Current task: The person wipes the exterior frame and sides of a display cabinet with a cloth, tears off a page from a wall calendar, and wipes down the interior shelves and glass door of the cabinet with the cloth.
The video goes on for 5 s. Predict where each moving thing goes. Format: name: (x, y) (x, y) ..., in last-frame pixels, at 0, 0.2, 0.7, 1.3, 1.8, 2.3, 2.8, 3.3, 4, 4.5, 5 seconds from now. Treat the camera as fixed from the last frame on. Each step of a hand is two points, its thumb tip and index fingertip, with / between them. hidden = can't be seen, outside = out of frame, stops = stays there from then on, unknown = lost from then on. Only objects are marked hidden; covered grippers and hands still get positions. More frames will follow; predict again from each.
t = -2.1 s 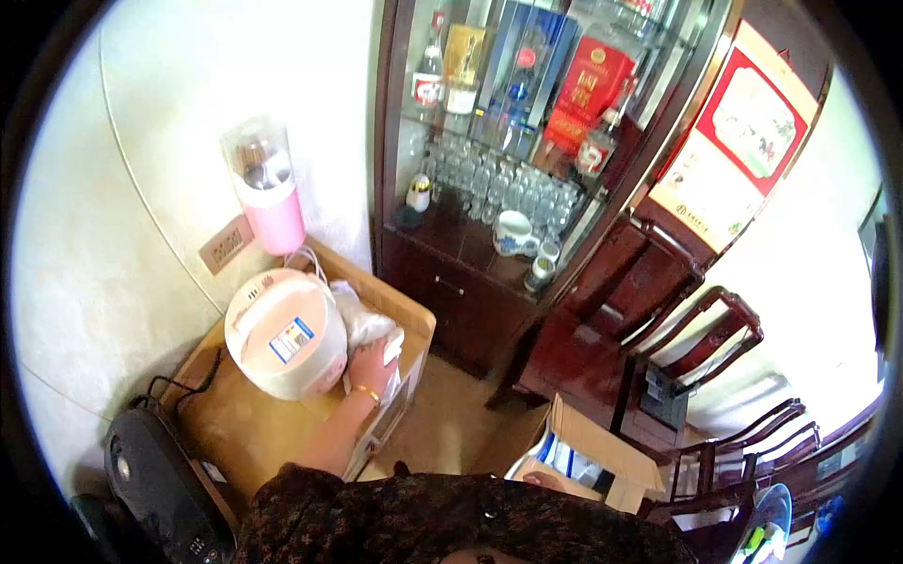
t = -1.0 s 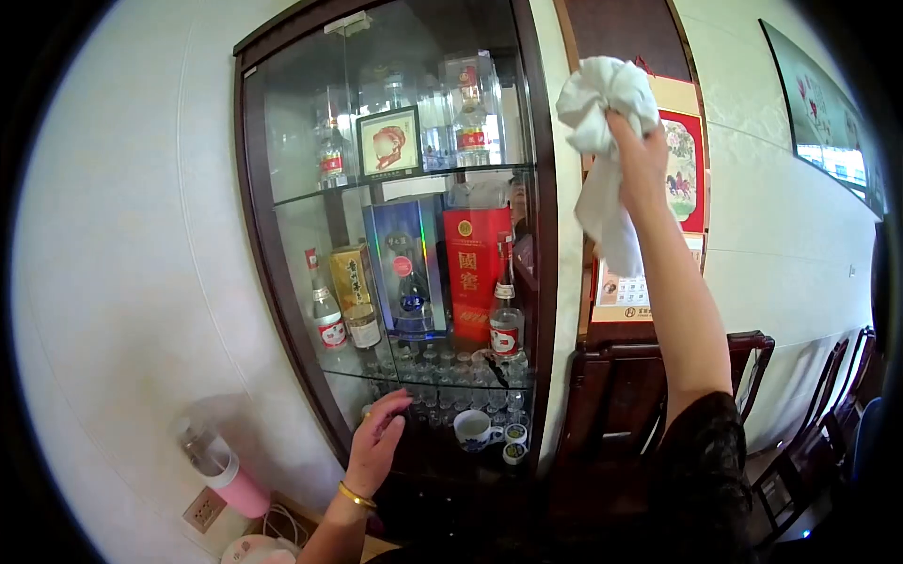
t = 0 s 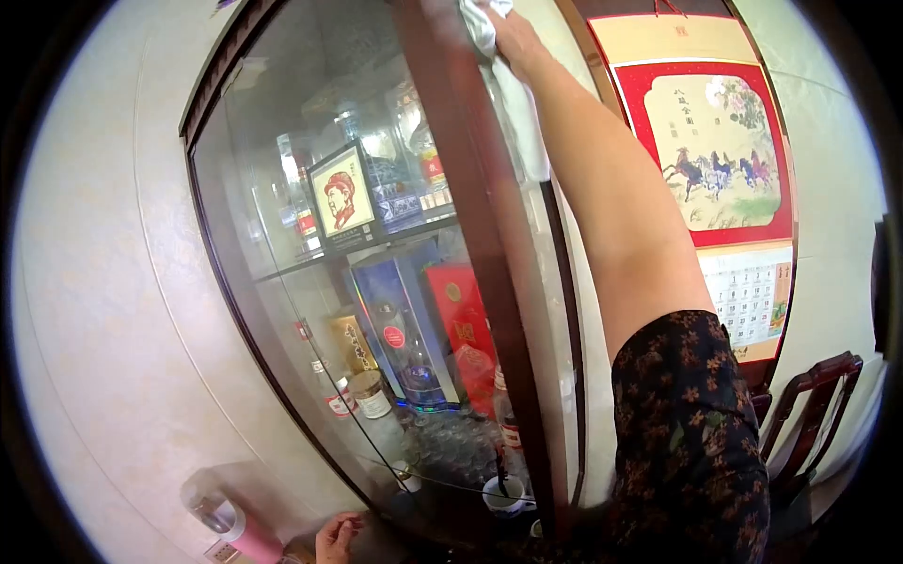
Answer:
white cloth: (501, 63) (527, 102) (557, 208) (579, 340) (569, 242) (579, 308) (573, 324) (535, 197) (578, 431) (586, 365) (578, 316)
left hand: (350, 524)/(359, 519) (358, 517)/(366, 509) (469, 494)/(478, 473) (551, 474)/(540, 435) (548, 479)/(540, 440) unknown
right hand: (474, 6)/(476, 12) (514, 78)/(512, 81) outside (573, 328)/(585, 309) (557, 238)/(573, 216) (575, 301)/(567, 293) (551, 357)/(585, 306) (534, 193)/(516, 153) (570, 432)/(582, 412) (574, 372)/(582, 362) (572, 323)/(584, 307)

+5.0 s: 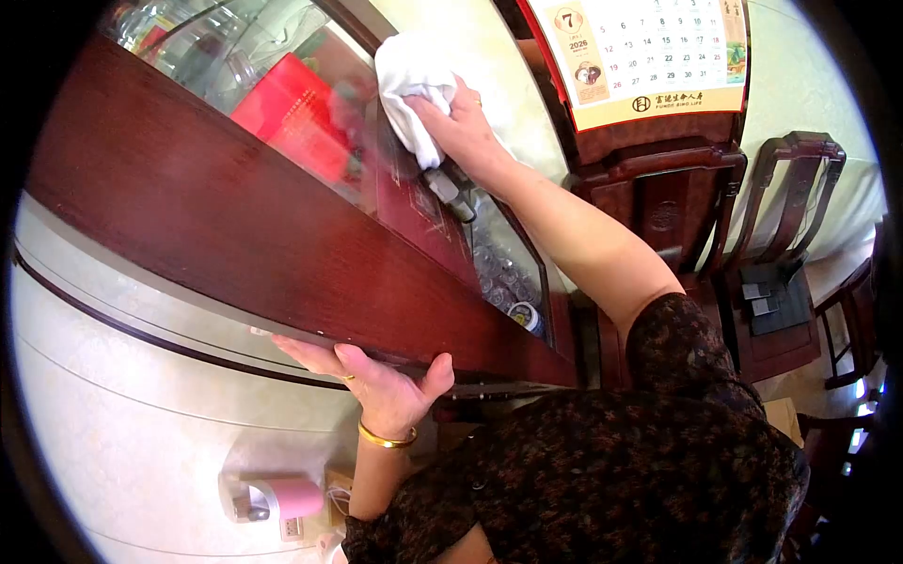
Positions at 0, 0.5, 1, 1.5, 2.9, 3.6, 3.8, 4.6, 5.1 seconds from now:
white cloth: (418, 92) (535, 230) (544, 248) (565, 339) (439, 217) (606, 188) (617, 181) (649, 127) (443, 207)
left hand: (457, 352)/(333, 344) (459, 360)/(307, 350) (439, 360)/(286, 360) (444, 367)/(288, 373) (449, 355)/(320, 345) (452, 357)/(324, 355) (446, 358)/(315, 353) (448, 362)/(337, 353) (441, 352)/(339, 330)
right hand: (408, 105)/(426, 77) (530, 240)/(533, 223) (524, 240)/(533, 234) (559, 342)/(563, 338) (439, 292)/(429, 237) (586, 186)/(577, 164) (620, 176)/(603, 157) (660, 69)/(653, 60) (440, 238)/(445, 189)

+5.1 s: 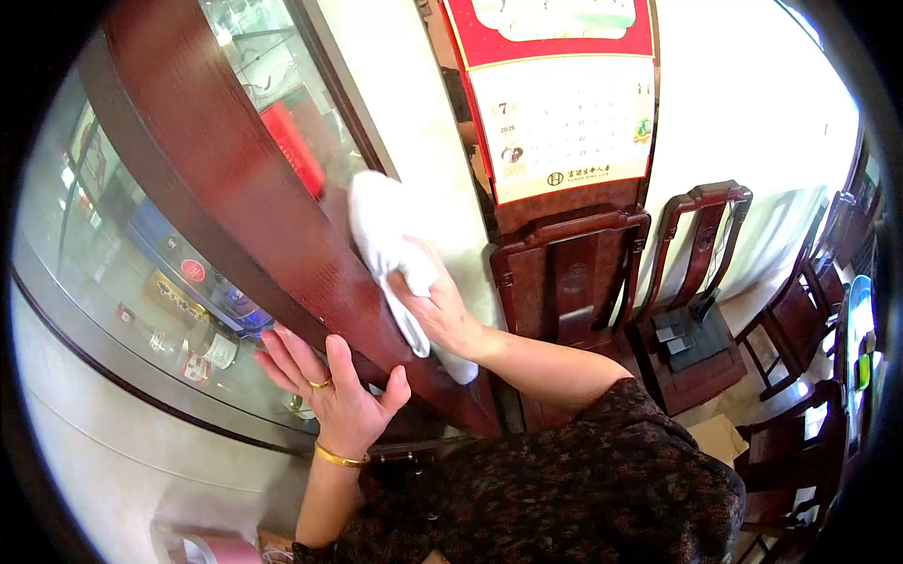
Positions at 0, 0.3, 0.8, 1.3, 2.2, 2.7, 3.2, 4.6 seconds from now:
white cloth: (395, 254) (436, 284) (318, 366) (370, 327) stops
July calendar page: (570, 124) (570, 124) (570, 124) (570, 124) (565, 121) (570, 123) (569, 126) (574, 106)
left hand: (399, 365)/(326, 326) (403, 374)/(326, 327) (430, 430)/(311, 366) (400, 374)/(344, 354) (418, 356)/(372, 337) (417, 357)/(378, 340) (418, 365)/(379, 353) (421, 389)/(396, 385)
right hand: (390, 280)/(398, 239) (450, 288)/(447, 241) (457, 527)/(326, 405) (590, 171)/(583, 174) (575, 155)/(566, 160) (607, 161)/(575, 165) (599, 159)/(584, 164) (614, 105)/(606, 100)

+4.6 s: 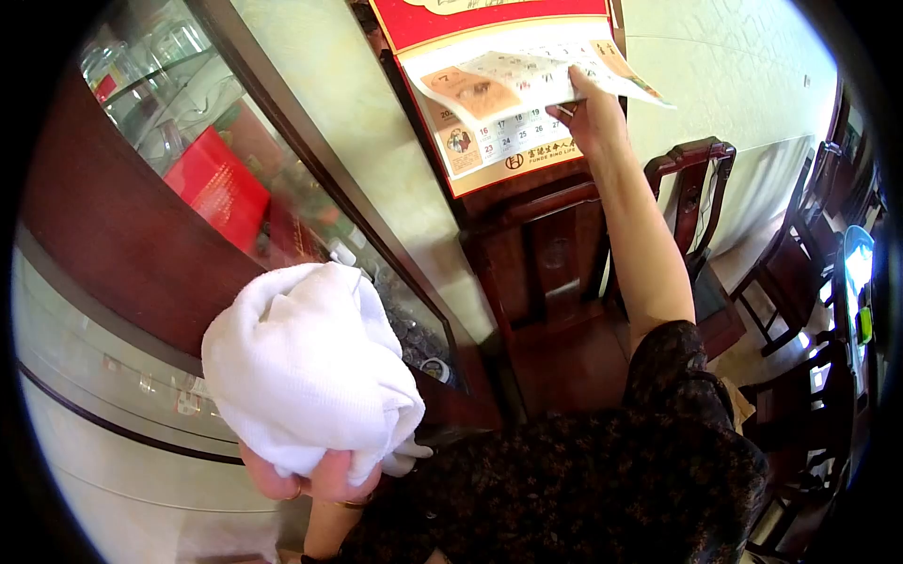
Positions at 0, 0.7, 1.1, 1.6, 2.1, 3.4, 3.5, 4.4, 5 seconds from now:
white cloth: (313, 369) (313, 374) (309, 373) (322, 363) (519, 291) (463, 170) (463, 172) (470, 194) (474, 245)
July calendar page: (529, 73) (530, 105) (535, 97) (543, 77) (549, 31) (553, 43) (576, 44) (653, 272) (571, 330)
left hand: (380, 428)/(344, 436) (365, 391)/(333, 397) (363, 394)/(333, 400) (366, 392)/(350, 398) (525, 170)/(519, 170) (473, 93)/(491, 76) (470, 91)/(498, 70) (483, 128)/(502, 115) (475, 196)/(480, 192)
right hand: (575, 67)/(566, 63) (537, 138)/(541, 137) (551, 130)/(554, 116) (580, 98)/(562, 90) (566, 49)/(537, 50) (620, 49)/(605, 46) (646, 56)/(630, 52) (637, 326)/(636, 323) (585, 272)/(579, 275)

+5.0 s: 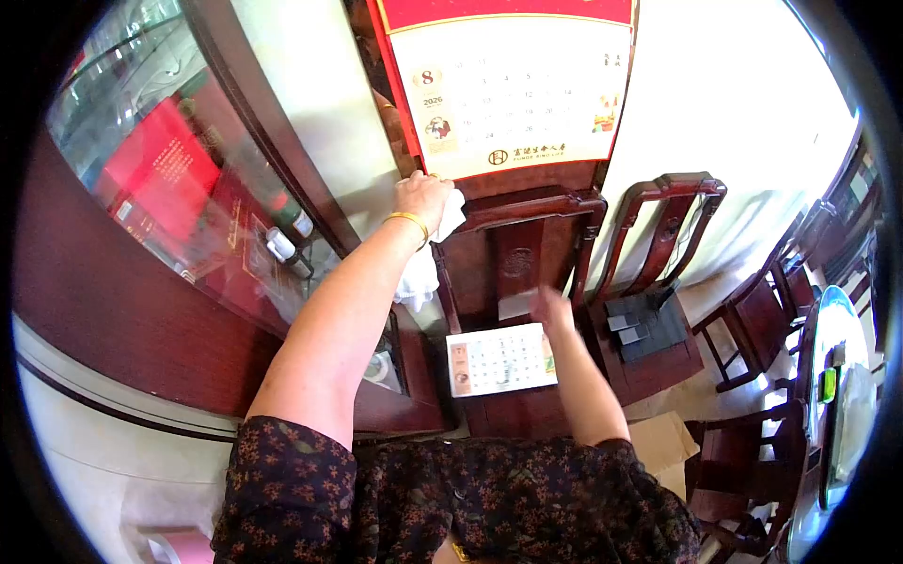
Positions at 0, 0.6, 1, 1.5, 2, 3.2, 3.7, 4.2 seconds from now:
right hand: (543, 287)/(537, 288) (541, 138)/(532, 142) (534, 149)/(518, 143) (548, 129)/(531, 135) (534, 126)/(517, 138) (540, 130)/(519, 139) stops

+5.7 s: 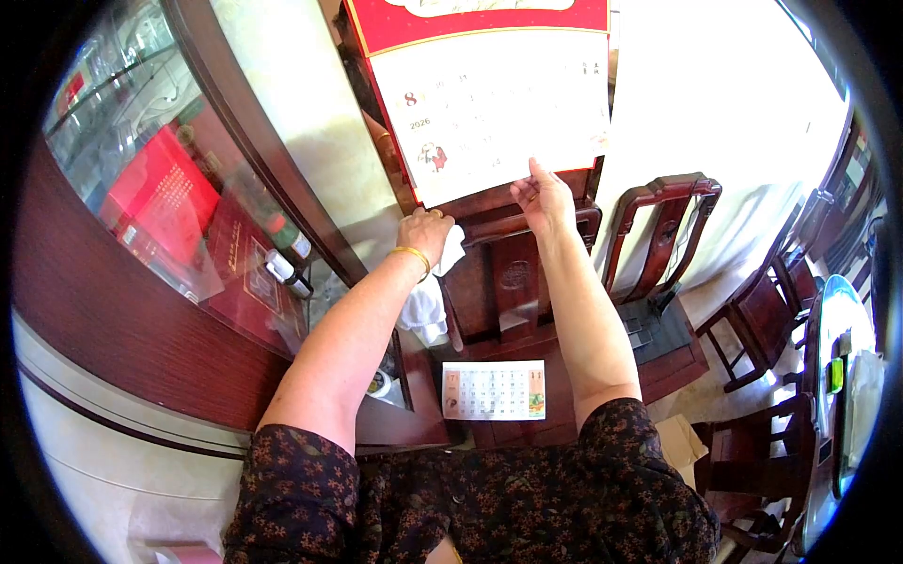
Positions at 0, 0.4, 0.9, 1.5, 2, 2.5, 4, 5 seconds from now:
white cloth: (432, 279) (432, 280) (433, 281) (456, 279) (501, 249) (481, 272) (484, 349) (384, 337)
August calendar page: (505, 118) (503, 116) (497, 99) (498, 82) (507, 94) (508, 119) (495, 115) (495, 115)
left hand: (436, 234)/(444, 227) (437, 237)/(443, 228) (438, 237)/(444, 231) (469, 231)/(474, 217) (506, 185)/(514, 174) (490, 229)/(495, 206) (491, 388)/(483, 341) (265, 416)/(239, 396)
right hand: (528, 158)/(528, 165) (547, 156)/(538, 161) (588, 111)/(573, 107) (568, 74)/(562, 71) (572, 84)/(563, 84) (549, 139)/(538, 139) (502, 345)/(467, 343) (370, 343)/(393, 327)

